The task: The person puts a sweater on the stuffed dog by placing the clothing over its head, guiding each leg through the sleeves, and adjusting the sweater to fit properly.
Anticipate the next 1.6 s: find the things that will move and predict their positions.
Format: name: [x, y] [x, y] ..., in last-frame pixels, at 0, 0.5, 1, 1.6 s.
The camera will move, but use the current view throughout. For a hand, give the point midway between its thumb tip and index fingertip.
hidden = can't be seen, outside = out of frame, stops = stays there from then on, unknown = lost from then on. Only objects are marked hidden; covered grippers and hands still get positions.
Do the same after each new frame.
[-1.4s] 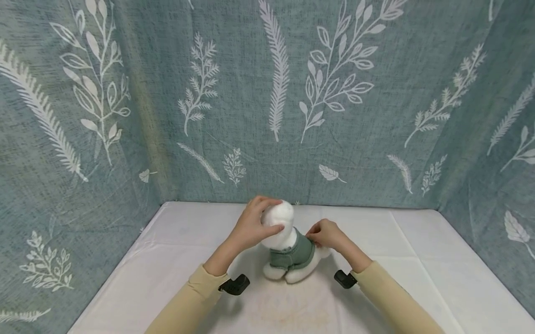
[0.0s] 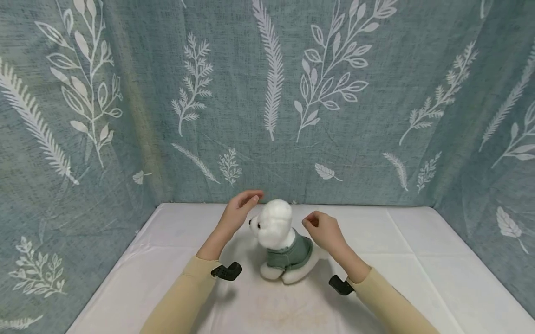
green dog sweater: [291, 254] [280, 260] [281, 256] hidden
left hand: [253, 196] [259, 204] [252, 210] unknown
right hand: [290, 222] [269, 236] [268, 230] unknown

